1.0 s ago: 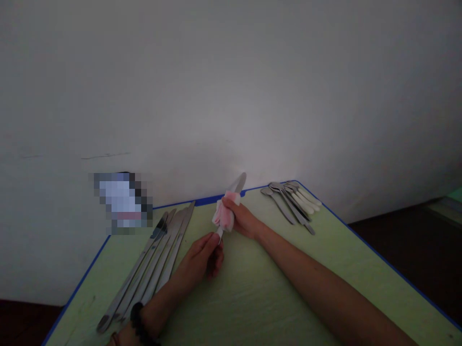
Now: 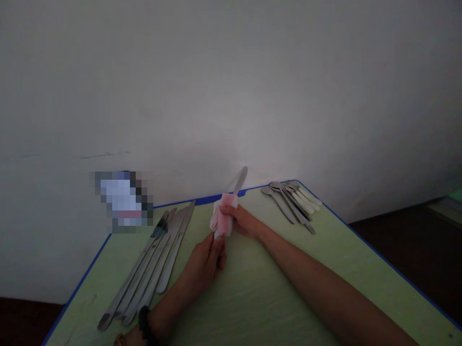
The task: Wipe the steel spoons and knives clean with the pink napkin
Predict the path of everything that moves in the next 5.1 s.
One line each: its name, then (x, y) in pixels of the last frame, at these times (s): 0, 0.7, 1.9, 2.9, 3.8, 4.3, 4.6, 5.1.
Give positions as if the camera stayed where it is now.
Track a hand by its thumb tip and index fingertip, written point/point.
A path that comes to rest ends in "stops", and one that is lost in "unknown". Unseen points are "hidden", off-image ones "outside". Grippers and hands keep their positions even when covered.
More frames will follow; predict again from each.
steel table knife: (227, 210) (228, 210) (225, 213) (224, 220) (228, 221) (229, 219) (229, 219) (234, 225)
pink napkin: (224, 213) (224, 214) (222, 217) (223, 215) (227, 220) (227, 218) (228, 218) (240, 207)
left hand: (224, 233)/(224, 254) (222, 233)/(224, 256) (230, 242)/(223, 261) (224, 256)/(215, 273) (230, 246)/(229, 258) (224, 247)/(224, 242) (224, 246)/(223, 244) (225, 251)/(222, 254)
right hand: (219, 207)/(217, 209) (220, 207)/(216, 211) (217, 205)/(217, 216) (223, 202)/(218, 211) (221, 215)/(221, 216) (224, 213)/(223, 214) (225, 213)/(223, 214) (240, 194)/(238, 197)

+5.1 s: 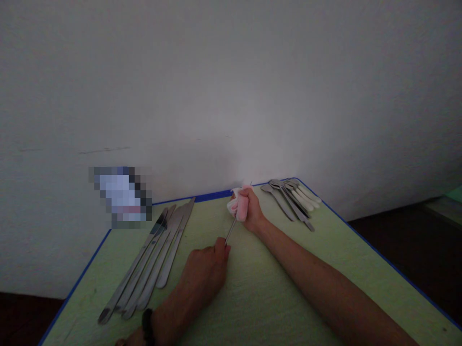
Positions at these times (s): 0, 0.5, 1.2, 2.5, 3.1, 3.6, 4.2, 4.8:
pink napkin: (240, 204) (249, 198) (233, 204) (230, 220) (230, 205) (234, 204) (226, 216) (226, 214)
left hand: (225, 247)/(222, 250) (226, 251)/(224, 256) (225, 245)/(225, 253) (225, 249)/(219, 260) (226, 251)/(220, 262) (228, 253)/(223, 262) (224, 245)/(226, 249) (226, 250)/(224, 262)
right hand: (240, 191)/(238, 194) (253, 181)/(248, 187) (233, 188)/(230, 195) (230, 205)/(233, 220) (237, 196)/(231, 198) (238, 199)/(235, 199) (233, 212)/(232, 212) (232, 208)/(230, 209)

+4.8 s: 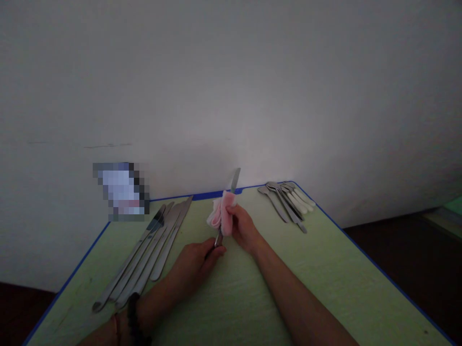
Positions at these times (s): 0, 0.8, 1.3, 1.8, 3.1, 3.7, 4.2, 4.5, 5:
left hand: (220, 247)/(217, 259) (222, 245)/(218, 256) (221, 248)/(218, 258) (223, 246)/(221, 254) (214, 233)/(211, 253) (216, 234)/(212, 254) (214, 228)/(214, 248) stops
right hand: (227, 206)/(226, 208) (230, 214)/(228, 211) (219, 222)/(217, 217) (219, 219)/(217, 218) (227, 214)/(219, 216) (214, 231)/(212, 225) (215, 233)/(213, 229) (216, 231)/(214, 227) (216, 228)/(213, 226)

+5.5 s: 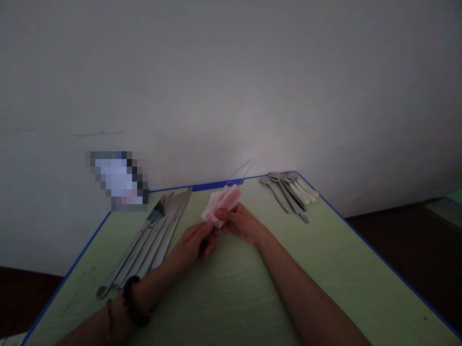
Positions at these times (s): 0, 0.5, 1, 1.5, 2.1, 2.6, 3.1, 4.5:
steel table knife: (228, 200) (228, 200) (229, 199) (231, 203) (228, 201) (227, 206) (227, 207) (226, 214)
pink napkin: (221, 205) (221, 206) (221, 206) (225, 201) (221, 207) (222, 204) (222, 205) (230, 198)
left hand: (214, 219)/(216, 237) (220, 225)/(219, 240) (221, 226)/(218, 243) (218, 224)/(212, 241) (224, 233)/(213, 252) (225, 238)/(215, 250) (221, 238)/(210, 255) (220, 239)/(213, 260)
right hand: (215, 212)/(214, 217) (215, 211)/(215, 218) (214, 210)/(216, 218) (219, 200)/(222, 207) (210, 212)/(216, 217) (213, 206)/(218, 213) (213, 206)/(216, 212) (226, 194)/(224, 201)

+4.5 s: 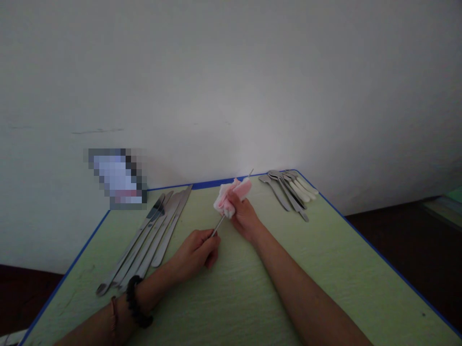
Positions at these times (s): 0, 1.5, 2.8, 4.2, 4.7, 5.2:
steel table knife: (226, 212) (227, 219) (228, 217) (223, 223) (229, 226) (212, 219)
pink napkin: (230, 196) (234, 195) (235, 194) (242, 191) (248, 190) (222, 195)
left hand: (221, 236)/(213, 258) (225, 237)/(214, 254) (224, 241)/(213, 259) (223, 242)/(214, 259) (227, 249)/(213, 264) (218, 228)/(216, 253)
right hand: (226, 192)/(224, 199) (233, 187)/(227, 199) (231, 187)/(229, 200) (247, 181)/(239, 193) (254, 179)/(246, 184) (222, 199)/(221, 200)

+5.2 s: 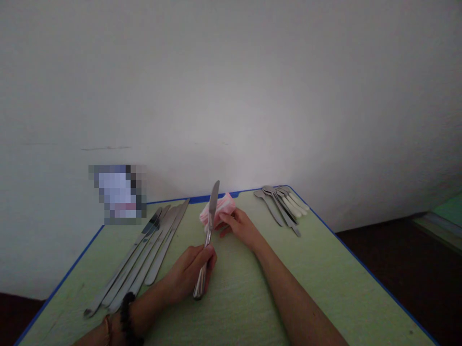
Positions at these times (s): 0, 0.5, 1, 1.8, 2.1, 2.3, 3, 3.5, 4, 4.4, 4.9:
steel table knife: (209, 235) (208, 229) (236, 214) (256, 219) (264, 219) (264, 218) (267, 218) stops
pink napkin: (219, 210) (211, 223) (211, 223) (211, 223) (211, 223) (211, 223) (211, 223) (210, 221) (212, 221) (217, 214) (217, 214)
steel table knife: (169, 240) (169, 240) (169, 240) (169, 240) (169, 240) (169, 240) (169, 240) (169, 240) (169, 233) (182, 236) (189, 236)
left hand: (214, 244)/(211, 270) (218, 237)/(210, 264) (217, 243)/(217, 266) (217, 249)/(219, 256) (217, 253)/(218, 258) (217, 254)/(218, 262) (217, 255)/(219, 262) (207, 241)/(209, 226) (199, 241)/(195, 221) (204, 245)/(206, 225) (206, 247)/(203, 226)
right hand: (218, 214)/(217, 215) (213, 220)/(218, 235) (229, 203)/(229, 213) (253, 217)/(251, 213) (262, 216)/(257, 214) (263, 214)/(260, 213) (264, 215)/(260, 207) (230, 234)/(221, 218) (223, 234)/(217, 218) (228, 223)/(221, 217) (220, 232)/(219, 212)

